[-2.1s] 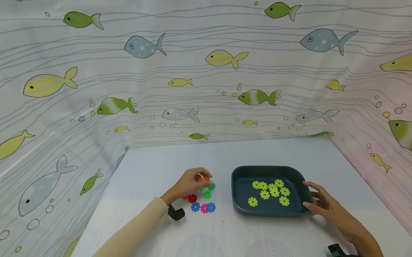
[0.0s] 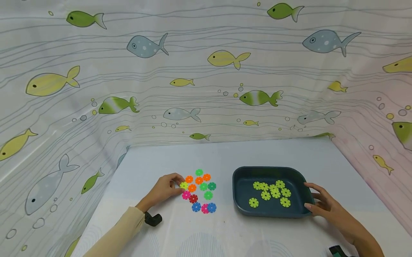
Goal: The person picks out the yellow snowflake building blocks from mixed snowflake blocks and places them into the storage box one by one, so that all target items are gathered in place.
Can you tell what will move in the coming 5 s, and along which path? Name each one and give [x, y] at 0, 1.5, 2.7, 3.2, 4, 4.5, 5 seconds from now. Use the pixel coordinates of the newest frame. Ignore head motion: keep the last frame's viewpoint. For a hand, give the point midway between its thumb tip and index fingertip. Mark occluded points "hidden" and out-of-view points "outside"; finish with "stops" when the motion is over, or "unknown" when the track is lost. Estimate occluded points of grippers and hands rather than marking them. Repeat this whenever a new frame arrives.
yellow snowflake block: [184, 186] [194, 183] [205, 181] [212, 179] [225, 178] [236, 180] [243, 183]
left hand: [180, 188] [189, 184] [200, 182] [208, 181] [221, 179] [232, 181] [239, 185]

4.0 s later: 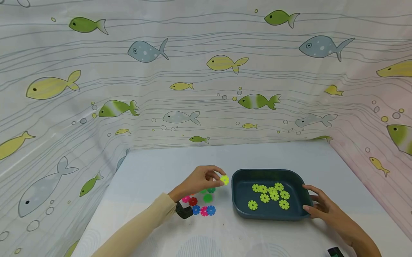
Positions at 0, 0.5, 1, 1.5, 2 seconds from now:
yellow snowflake block: [225, 180] [236, 182] [242, 185] [246, 187] [250, 194]
left hand: [221, 181] [231, 183] [238, 187] [243, 189] [246, 189]

